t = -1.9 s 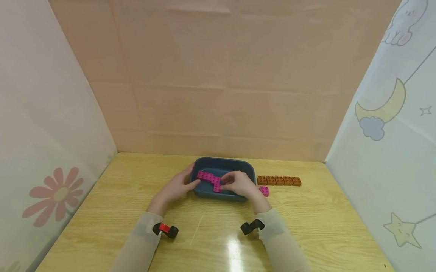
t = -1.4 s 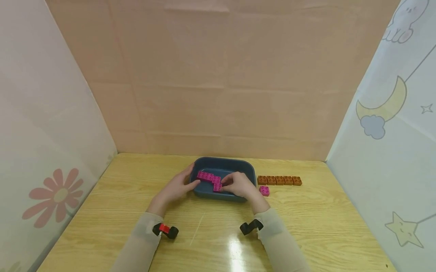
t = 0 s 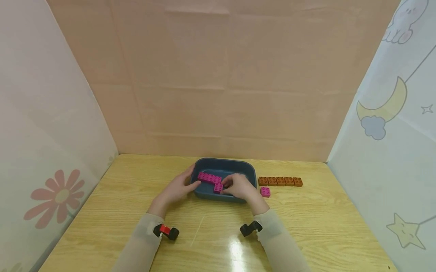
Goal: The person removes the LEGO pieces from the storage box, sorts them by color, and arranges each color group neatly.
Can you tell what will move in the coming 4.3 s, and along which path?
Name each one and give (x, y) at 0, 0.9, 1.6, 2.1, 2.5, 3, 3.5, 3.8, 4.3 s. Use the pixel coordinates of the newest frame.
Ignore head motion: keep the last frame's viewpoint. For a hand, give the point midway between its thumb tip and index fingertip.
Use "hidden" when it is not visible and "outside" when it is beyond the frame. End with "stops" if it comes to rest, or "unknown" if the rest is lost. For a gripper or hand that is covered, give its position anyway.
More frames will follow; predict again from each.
small pink LEGO brick: (218, 188) (220, 188) (225, 179) (234, 176) (250, 177) (270, 181) (278, 186) (277, 191) (276, 193)
right hand: (223, 191) (225, 191) (228, 182) (238, 177) (255, 178) (277, 181) (284, 187) (284, 192) (281, 194)

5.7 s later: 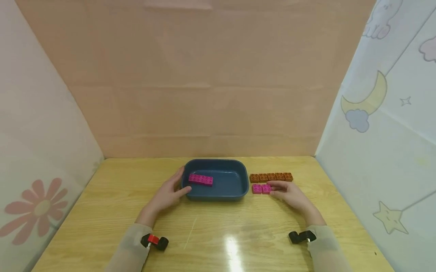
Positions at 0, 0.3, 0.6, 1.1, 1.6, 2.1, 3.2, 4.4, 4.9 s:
right hand: (273, 189) (273, 190) (274, 189) (271, 178) (249, 174) (226, 173) (211, 180) (210, 183) (210, 184)

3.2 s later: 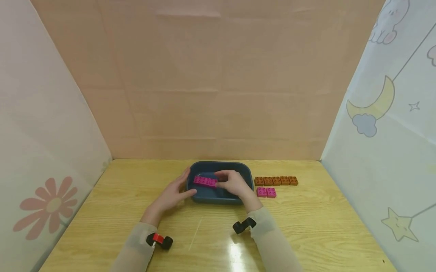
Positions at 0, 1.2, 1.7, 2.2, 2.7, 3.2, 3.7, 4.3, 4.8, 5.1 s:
small pink LEGO brick: (214, 183) (214, 183) (213, 183) (214, 183) (214, 182) (213, 183) (215, 179) (245, 172) (267, 175) (272, 177)
right hand: (217, 181) (215, 185) (215, 185) (216, 186) (215, 186) (216, 185) (217, 180) (249, 174) (273, 176) (278, 178)

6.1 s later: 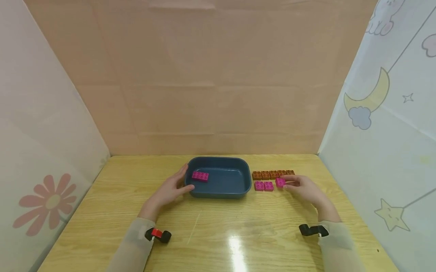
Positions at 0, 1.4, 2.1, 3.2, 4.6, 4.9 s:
right hand: (287, 184) (283, 185) (284, 185) (282, 172) (207, 171) (207, 173)

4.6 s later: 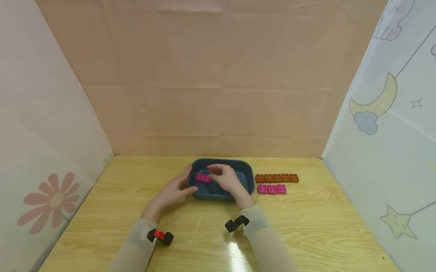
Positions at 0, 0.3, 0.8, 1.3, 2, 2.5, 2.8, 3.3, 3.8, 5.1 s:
small pink LEGO brick: (207, 178) (207, 178) (207, 178) (207, 178) (207, 178) (207, 179) (207, 178) (207, 178) (213, 167) (243, 165)
right hand: (211, 173) (210, 175) (209, 179) (210, 180) (210, 180) (210, 180) (210, 180) (210, 179) (216, 169) (248, 166)

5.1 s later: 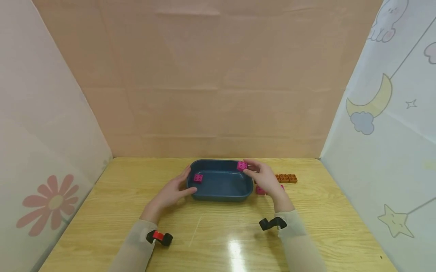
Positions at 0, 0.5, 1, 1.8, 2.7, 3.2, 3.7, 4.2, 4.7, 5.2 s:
small pink LEGO brick: (242, 165) (254, 167) (267, 171) (287, 179) (290, 187) stops
right hand: (247, 167) (260, 168) (273, 171) (294, 179) (296, 190) (295, 190) (295, 189) (296, 189) (297, 184) (291, 178)

